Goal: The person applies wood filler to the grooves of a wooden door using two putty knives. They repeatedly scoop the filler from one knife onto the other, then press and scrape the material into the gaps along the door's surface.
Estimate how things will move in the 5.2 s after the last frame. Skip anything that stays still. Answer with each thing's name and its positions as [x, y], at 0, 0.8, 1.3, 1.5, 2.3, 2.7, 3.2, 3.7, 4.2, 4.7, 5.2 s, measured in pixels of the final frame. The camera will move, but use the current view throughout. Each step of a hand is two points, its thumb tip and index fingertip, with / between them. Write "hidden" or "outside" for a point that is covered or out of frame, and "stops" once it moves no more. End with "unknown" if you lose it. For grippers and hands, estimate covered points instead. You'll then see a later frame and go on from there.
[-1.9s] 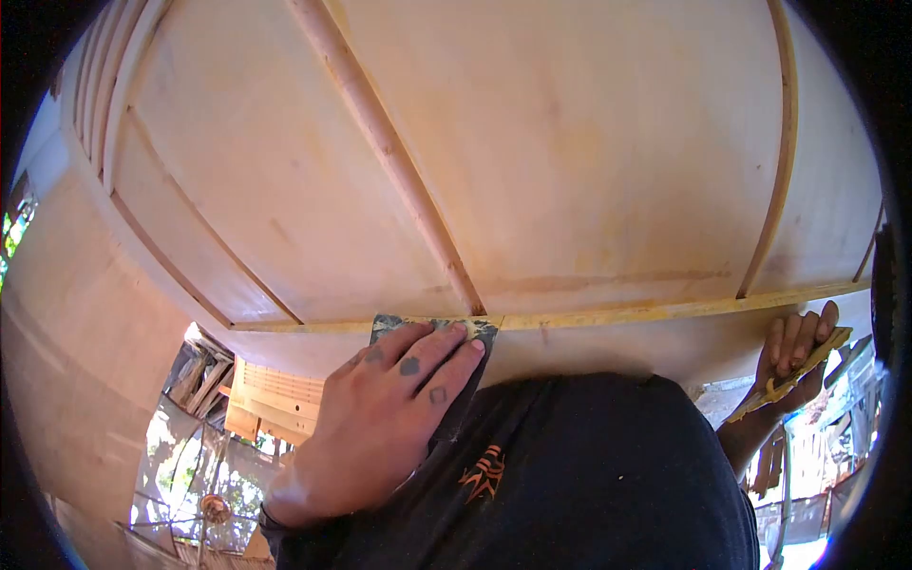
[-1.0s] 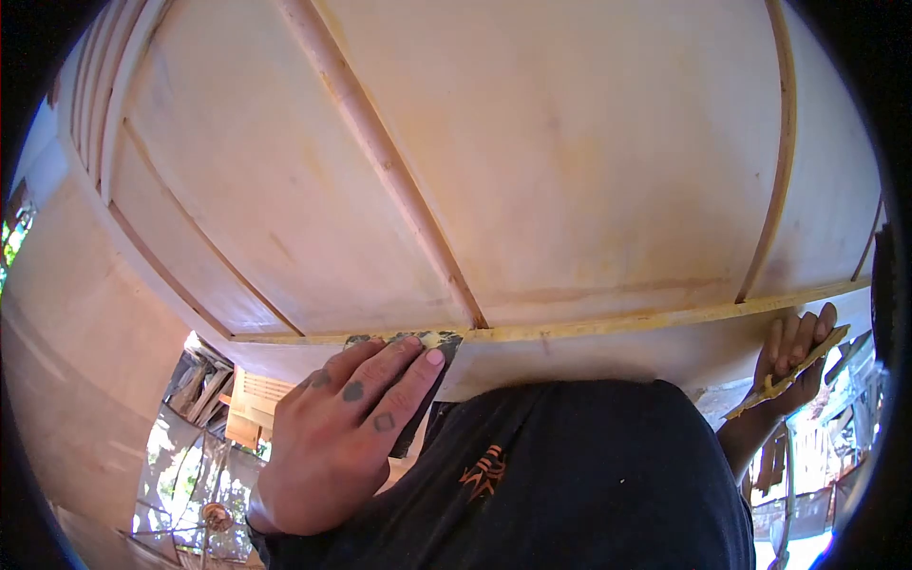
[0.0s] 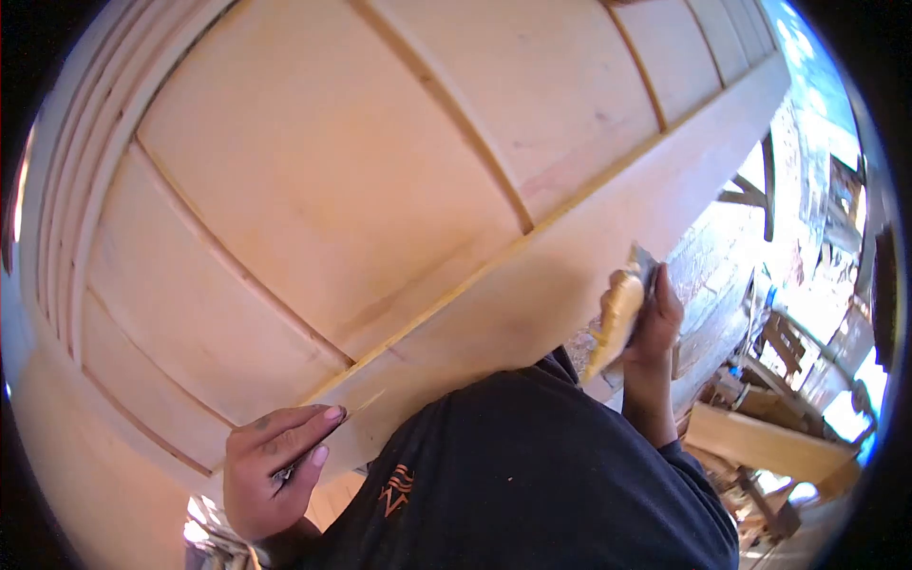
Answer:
dark metal putty scraper: [302, 453] [530, 461] [732, 351] [759, 299] [762, 184] [729, 145] [810, 161] [785, 154] [804, 145] [811, 166] [823, 173]
wide putty scraper loaded with yellow filler: [621, 313] [609, 384] [729, 283] [754, 268] [747, 194] [775, 181] [791, 144] [782, 135] [786, 161] [796, 156] [782, 140]
left hand: [318, 446]/[332, 410] [528, 474]/[538, 427] [710, 370]/[748, 348] [739, 321]/[768, 312] [740, 215]/[778, 214] [711, 170]/[747, 160] [802, 179]/[819, 168] [779, 155]/[789, 130] [820, 137]/[789, 98] [828, 166]/[797, 118] [816, 200]/[828, 207]
right hand: [664, 261]/[629, 251] [668, 350]/[629, 335] [753, 261]/[738, 256] [770, 250]/[758, 241] [767, 178]/[750, 171] [785, 157]/[775, 156] [795, 121]/[789, 121] [790, 111]/[782, 111] [790, 118]/[779, 125] [801, 124]/[790, 127] [790, 115]/[778, 114]

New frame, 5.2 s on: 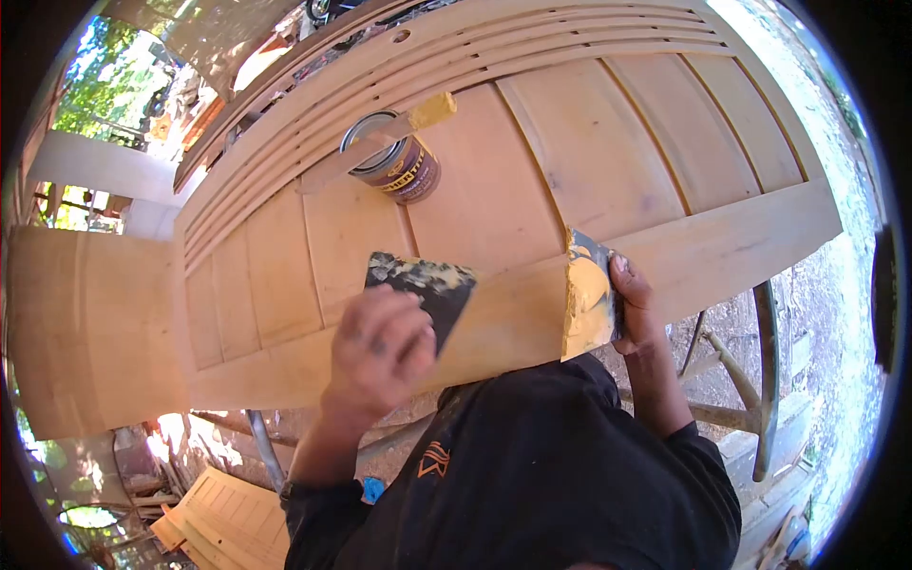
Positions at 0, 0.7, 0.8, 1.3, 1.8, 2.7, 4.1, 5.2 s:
dark metal putty scraper: [423, 296] [430, 331] [423, 329] [430, 345] [685, 179] [692, 134] [692, 166] [722, 147]
wide putty scraper loaded with yellow filler: [590, 295] [619, 301] [623, 302] [673, 298] [716, 180] [713, 149] [709, 122] [725, 105]
left hand: [428, 335]/[420, 338] [420, 336]/[411, 314] [414, 351]/[416, 320] [438, 375]/[442, 337] [683, 205]/[702, 179] [691, 138]/[699, 141] [699, 192]/[708, 163] [720, 148]/[704, 131]
right hand: [616, 252]/[588, 258] [647, 269]/[622, 270] [653, 269]/[626, 267] [706, 283]/[684, 270] [733, 166]/[723, 176] [713, 129]/[712, 144] [734, 121]/[714, 114] [750, 105]/[733, 97]

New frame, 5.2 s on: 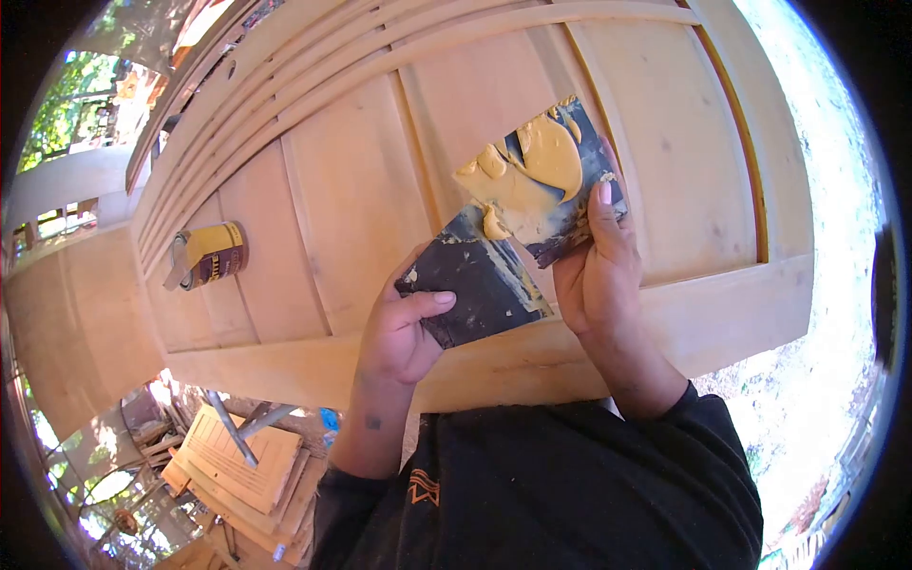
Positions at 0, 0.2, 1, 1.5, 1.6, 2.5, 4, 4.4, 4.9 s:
dark metal putty scraper: [475, 282] [460, 283] [427, 300] [471, 357] [452, 355] [424, 277] [371, 343] [473, 309] [463, 336]
wide putty scraper loaded with yellow filler: [540, 180] [536, 183] [526, 208] [524, 230] [523, 224] [524, 228] [606, 202] [558, 221] [524, 259]
left hand: [448, 299]/[458, 244] [441, 310]/[439, 247] [429, 325]/[410, 279] [432, 362]/[459, 307] [411, 368]/[444, 308] [437, 305]/[452, 271] [366, 362]/[373, 315] [449, 354]/[496, 287] [446, 365]/[485, 308]
right hand: [613, 182]/[589, 148] [615, 183]/[584, 147] [592, 206]/[558, 185] [591, 218]/[555, 195] [587, 217]/[553, 193] [600, 229]/[551, 199] [652, 211]/[634, 189] [602, 232]/[588, 198] [563, 272]/[551, 224]

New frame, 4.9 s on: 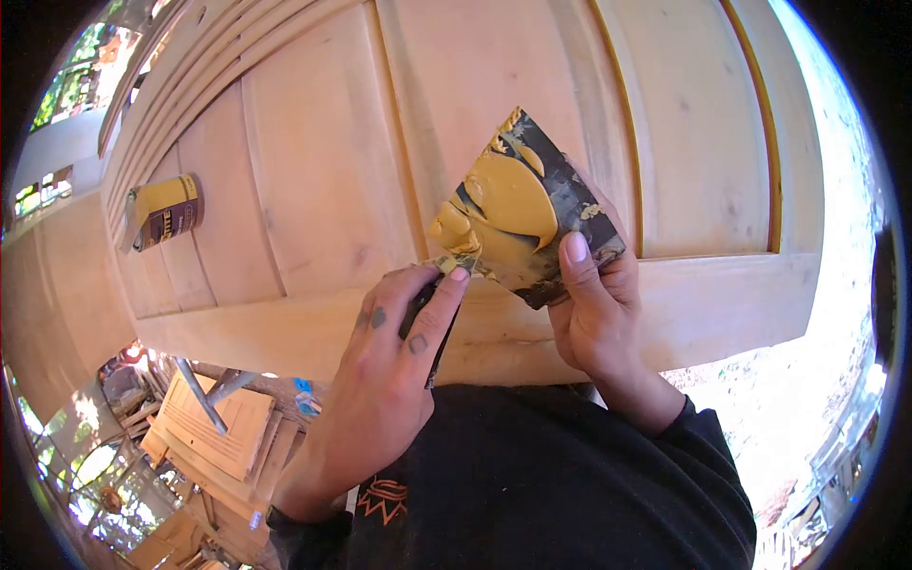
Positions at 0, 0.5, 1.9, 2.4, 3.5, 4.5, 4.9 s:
dark metal putty scraper: [435, 306] [461, 305] [436, 288] [429, 258] [443, 276] [455, 214] [435, 270]
wide putty scraper loaded with yellow filler: [522, 209] [526, 194] [553, 139] [556, 136] [555, 139] [593, 140] [614, 169]
left hand: [412, 343]/[465, 271] [432, 348]/[487, 275] [402, 310]/[454, 272] [402, 267]/[455, 245] [408, 285]/[452, 267] [474, 246]/[492, 218] [397, 292]/[450, 244]
right hand: [575, 230]/[559, 168] [578, 205]/[555, 149] [602, 155]/[590, 115] [613, 152]/[600, 118] [615, 151]/[598, 124] [671, 169]/[627, 124] [679, 194]/[648, 162]

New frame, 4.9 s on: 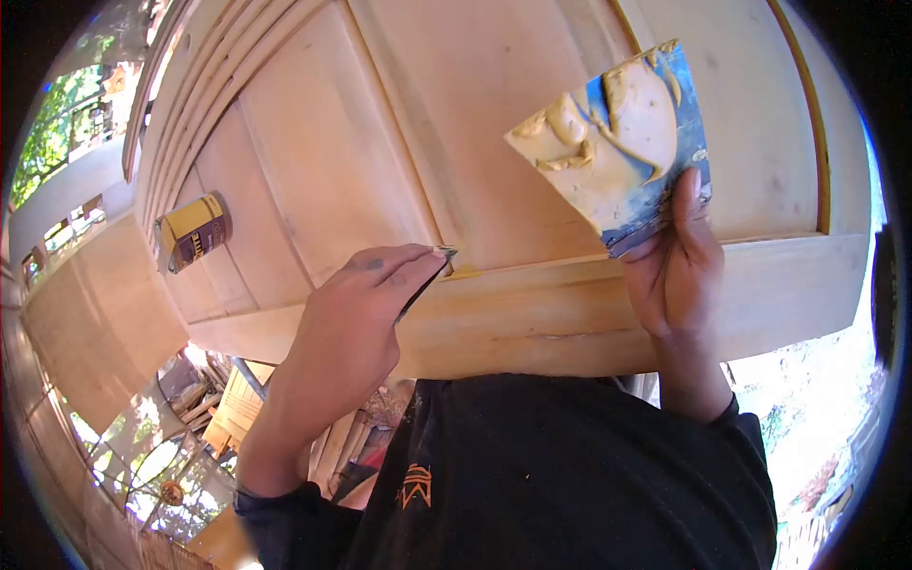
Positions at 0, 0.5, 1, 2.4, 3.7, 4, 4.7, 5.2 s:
dark metal putty scraper: [426, 281] [454, 297] [403, 265] [401, 225] [407, 269] [422, 252] [448, 290] [465, 292]
wide putty scraper loaded with yellow filler: [620, 147] [613, 150] [618, 144] [603, 148] [584, 127] [579, 130] [653, 120] [644, 127]
left hand: [391, 306]/[439, 253] [423, 324]/[466, 274] [398, 276]/[440, 248] [412, 294]/[428, 276] [397, 310]/[426, 244] [397, 317]/[471, 227] [425, 330]/[475, 270] [442, 318]/[486, 268]
right hand: [701, 173]/[661, 134] [703, 188]/[657, 142] [709, 185]/[666, 135] [695, 180]/[648, 132] [672, 167]/[623, 108] [666, 183]/[622, 116] [725, 169]/[704, 122] [724, 172]/[698, 126]

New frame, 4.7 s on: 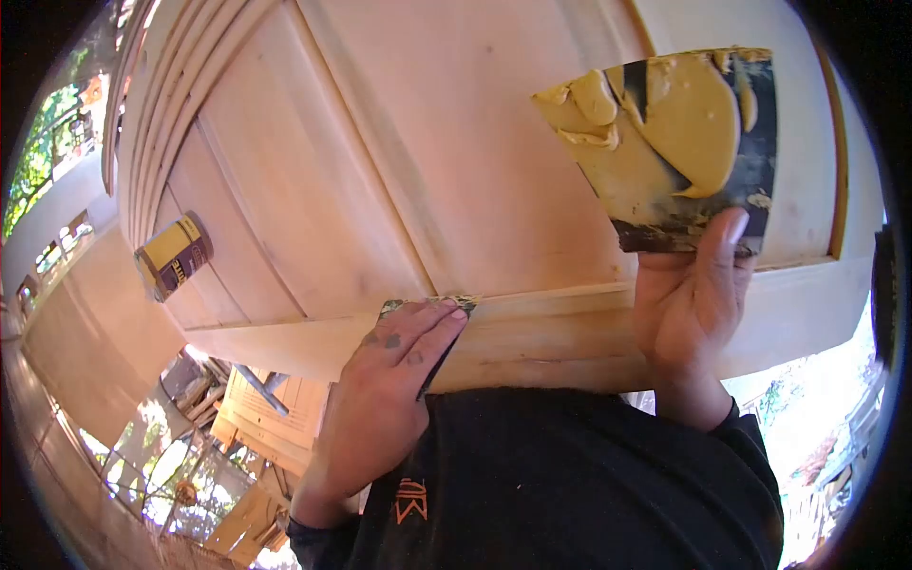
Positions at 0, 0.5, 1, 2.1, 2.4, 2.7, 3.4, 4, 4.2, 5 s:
dark metal putty scraper: [432, 335] [450, 334] [390, 313] [477, 261] [473, 335] [465, 322] [468, 324] [455, 256] [444, 255] [385, 273]
wide putty scraper loaded with yellow filler: [670, 150] [656, 152] [672, 140] [625, 167] [647, 149] [652, 149] [646, 145] [656, 146] [657, 147] [607, 153]
left hand: [411, 374]/[459, 315] [428, 362]/[471, 308] [392, 342]/[437, 286] [445, 309]/[528, 232] [430, 370]/[505, 294] [449, 363]/[505, 304] [435, 345]/[501, 312] [483, 340]/[501, 307] [465, 345]/[474, 317] [377, 320]/[414, 271]
right hand: [750, 224]/[731, 157] [748, 226]/[721, 155] [755, 222]/[733, 144] [689, 235]/[654, 164] [700, 214]/[678, 167] [722, 215]/[701, 156] [740, 220]/[701, 145] [739, 196]/[706, 144] [733, 198]/[703, 141] [694, 195]/[649, 140]

